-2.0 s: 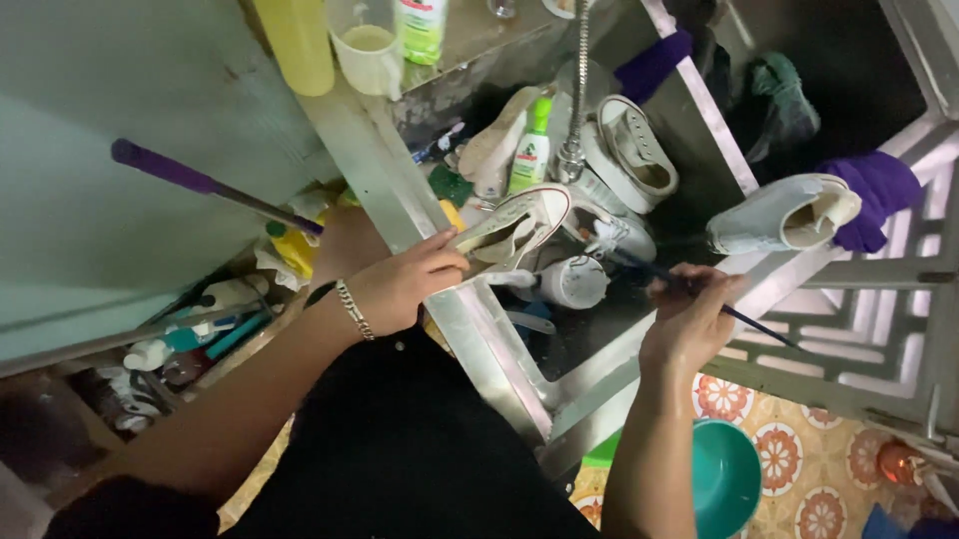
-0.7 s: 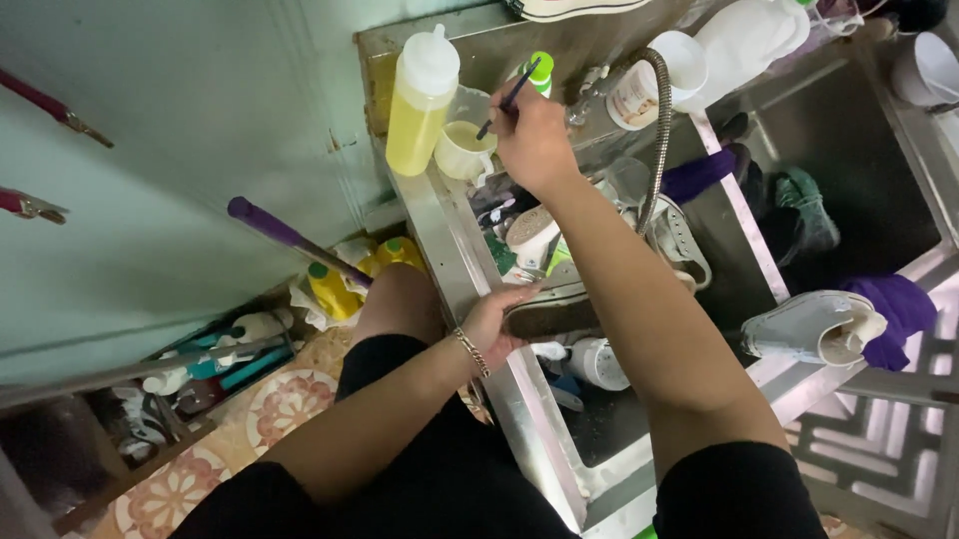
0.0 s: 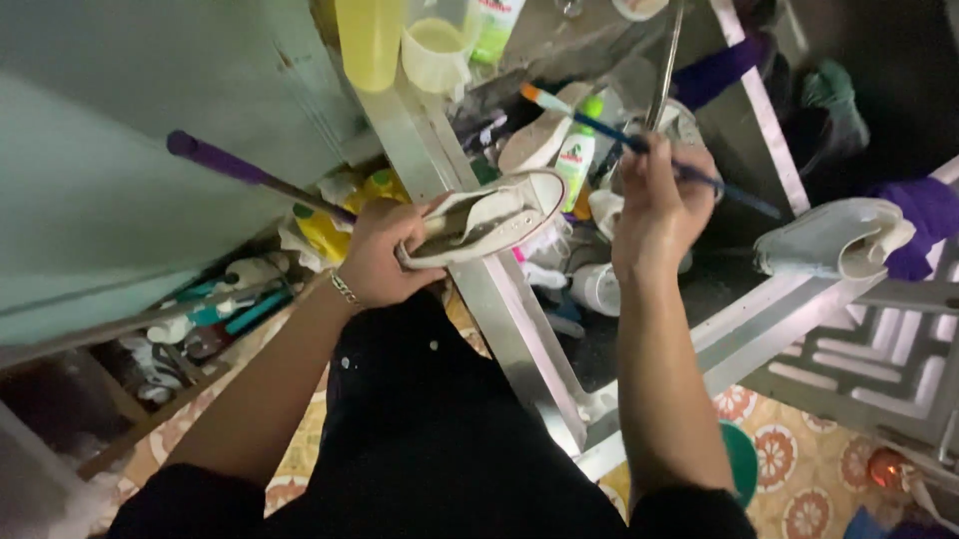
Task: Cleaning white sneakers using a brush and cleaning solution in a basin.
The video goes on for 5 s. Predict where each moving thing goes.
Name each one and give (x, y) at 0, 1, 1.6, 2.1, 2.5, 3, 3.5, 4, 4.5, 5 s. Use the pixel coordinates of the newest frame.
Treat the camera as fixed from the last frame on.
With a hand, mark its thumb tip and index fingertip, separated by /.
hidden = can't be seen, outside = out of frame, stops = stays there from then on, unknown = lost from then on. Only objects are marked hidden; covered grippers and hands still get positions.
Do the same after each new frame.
white canvas sneaker with red trim: (482, 220) (478, 216) (473, 212) (474, 210) (473, 207) (473, 196) stops
blue paintbrush with orange bristles: (647, 150) (609, 256) (618, 264) (600, 250) (616, 257) (616, 261) (554, 64) (545, 47) (570, 195) (581, 204)
left hand: (447, 265)/(404, 256) (439, 209)/(416, 247) (426, 202)/(413, 248) (431, 209)/(417, 248) (430, 208)/(417, 247) (430, 203)/(421, 241) (433, 208)/(425, 251) (435, 219)/(434, 237) (429, 213)/(436, 242) (427, 218)/(436, 241)
right hand: (665, 142)/(666, 160) (597, 231)/(612, 255) (606, 231)/(613, 262) (582, 224)/(596, 248) (599, 233)/(610, 259) (604, 240)/(609, 266) (517, 44)/(532, 57) (520, 34)/(544, 37) (558, 180)/(579, 189) (549, 178)/(554, 200)

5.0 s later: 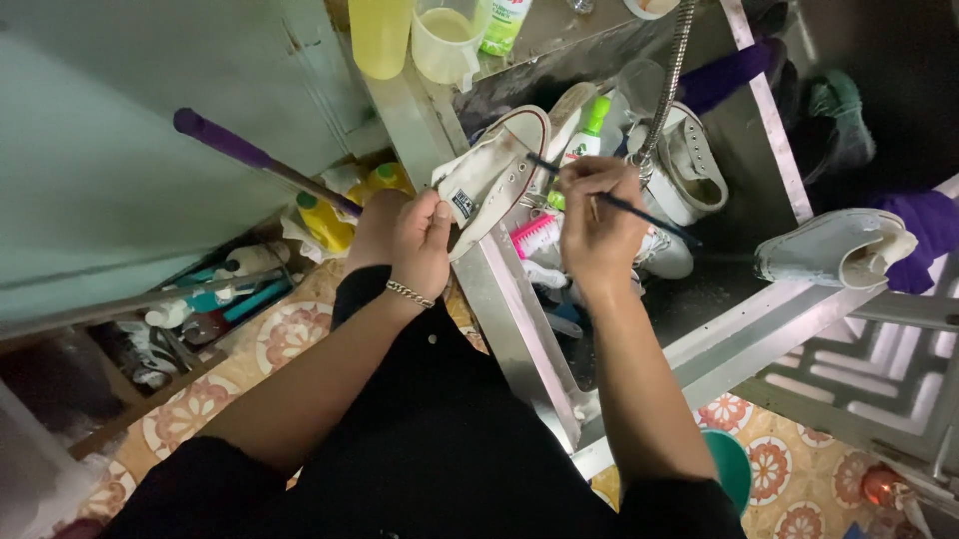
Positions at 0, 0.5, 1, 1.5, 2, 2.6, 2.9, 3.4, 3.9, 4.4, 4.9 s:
white canvas sneaker with red trim: (489, 180) (488, 180) (488, 179) (486, 190) (496, 187) (502, 200) (503, 203) (500, 199) (503, 205) stops
blue paintbrush with orange bristles: (602, 195) (607, 187) (611, 196) (489, 10) (625, 103) (626, 171) (627, 176) (601, 178) (604, 165) (602, 158) (602, 49)
left hand: (443, 204)/(450, 228) (447, 202)/(453, 226) (445, 197)/(450, 229) (462, 215)/(455, 220) (458, 204)/(453, 225) (463, 198)/(445, 237) (476, 213)/(465, 226) (461, 201)/(452, 230) (464, 207)/(453, 230) (465, 211)/(453, 233) (470, 219)/(461, 239)
right hand: (571, 168)/(576, 190) (577, 162)/(589, 181) (584, 168)/(598, 189) (477, 24)/(480, 9) (623, 93)/(649, 96) (613, 158)/(628, 162) (612, 164)/(629, 169) (604, 162)/(625, 164) (584, 166)/(613, 157) (579, 161)/(607, 147) (586, 44)/(615, 39)

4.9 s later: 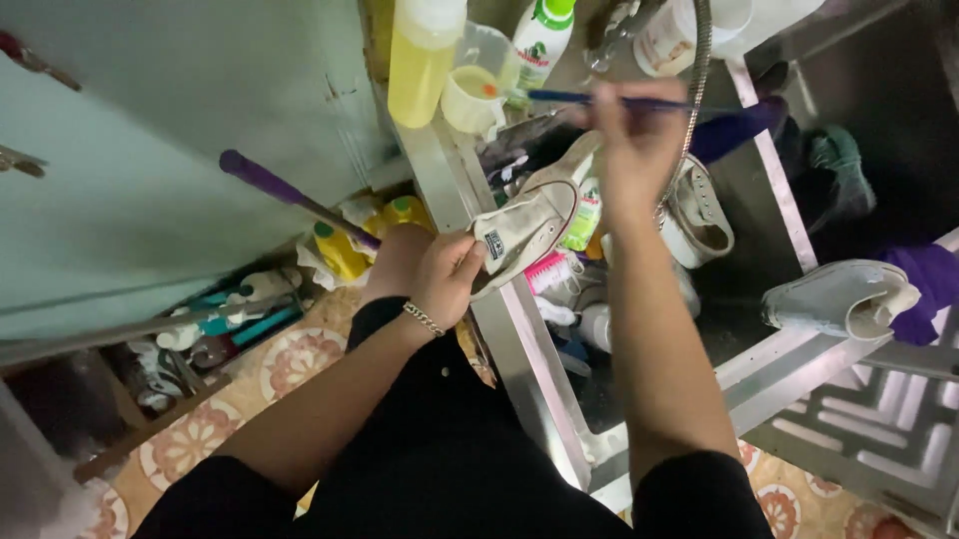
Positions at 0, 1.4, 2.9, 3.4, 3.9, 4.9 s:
blue paintbrush with orange bristles: (614, 102) (643, 184) (634, 266) (639, 283) (647, 289) (637, 238)
right hand: (600, 97)/(626, 94) (620, 188)/(644, 180) (635, 250)/(638, 263) (635, 265)/(641, 282) (638, 270)/(645, 287) (624, 219)/(637, 235)

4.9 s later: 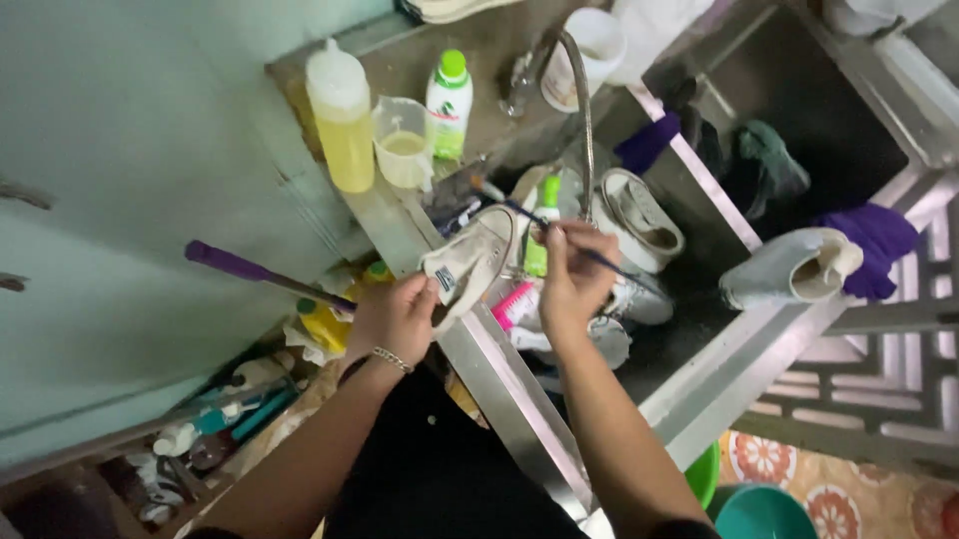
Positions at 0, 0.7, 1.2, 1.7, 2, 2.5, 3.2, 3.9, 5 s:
blue paintbrush with orange bristles: (569, 243) (527, 152) (584, 286) (586, 295) (588, 297) (534, 202) (519, 151) (583, 283) (567, 332)
right hand: (554, 229)/(568, 240) (524, 143)/(538, 150) (580, 275)/(592, 286) (581, 281)/(592, 298) (577, 285)/(587, 304) (517, 187)/(535, 197) (505, 146)/(519, 145) (581, 277)/(595, 284) (549, 321)/(556, 334)

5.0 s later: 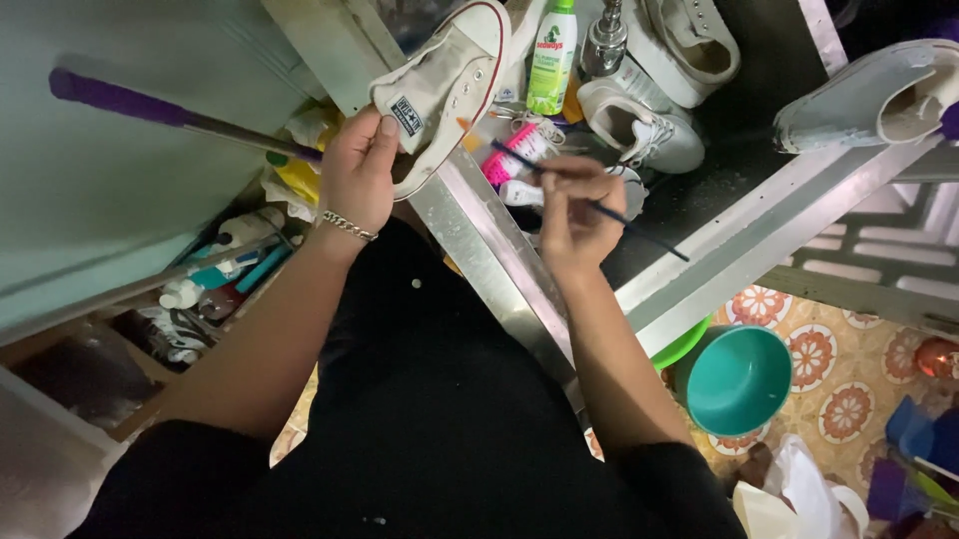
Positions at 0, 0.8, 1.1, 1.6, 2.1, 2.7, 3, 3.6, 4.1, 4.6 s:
white canvas sneaker with red trim: (439, 94) (428, 113) (433, 104) (444, 97) (443, 97) stops
blue paintbrush with orange bristles: (572, 190) outside outside (608, 136) (565, 168) (556, 151) (561, 202) (538, 208) (555, 155) (539, 60)
left hand: (397, 119)/(403, 153) (401, 125)/(396, 156) (402, 125)/(397, 157) (403, 127)/(406, 165) (398, 124)/(404, 159) (397, 127)/(401, 163) (399, 126)/(404, 164) (395, 121)/(401, 161) (418, 135)/(405, 154) (417, 132)/(416, 130)
right hand: (549, 176)/(558, 193) outside outside (607, 113)/(623, 131) (555, 166)/(569, 185) (555, 146)/(557, 170) (534, 184)/(543, 205) (511, 192)/(523, 210) (545, 141)/(553, 160) (521, 36)/(538, 66)

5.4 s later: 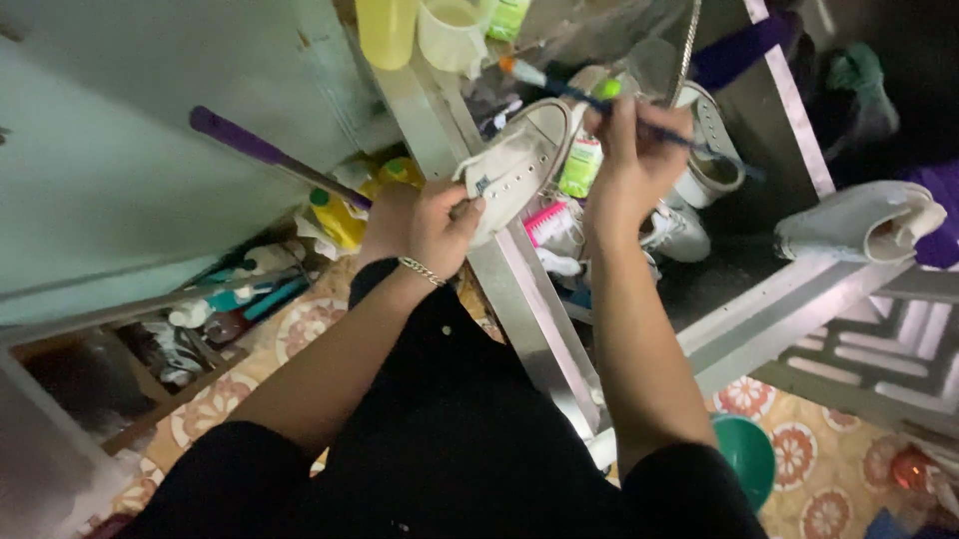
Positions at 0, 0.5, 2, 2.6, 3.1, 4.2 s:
white canvas sneaker with red trim: (511, 168) (507, 174) (508, 172) (508, 168) (512, 171) (491, 162)
blue paintbrush with orange bristles: (629, 120) (602, 240) (581, 299) (586, 298) (631, 198) (610, 224)
left hand: (481, 209)/(481, 197) (482, 202)/(479, 204) (487, 199)/(474, 220) (487, 199)/(473, 219) (485, 202)/(474, 237) (495, 240)/(442, 182)
right hand: (624, 111)/(642, 115) (604, 228)/(613, 240) (556, 287)/(570, 302) (562, 277)/(567, 298) (635, 192)/(636, 208) (620, 215)/(628, 226)

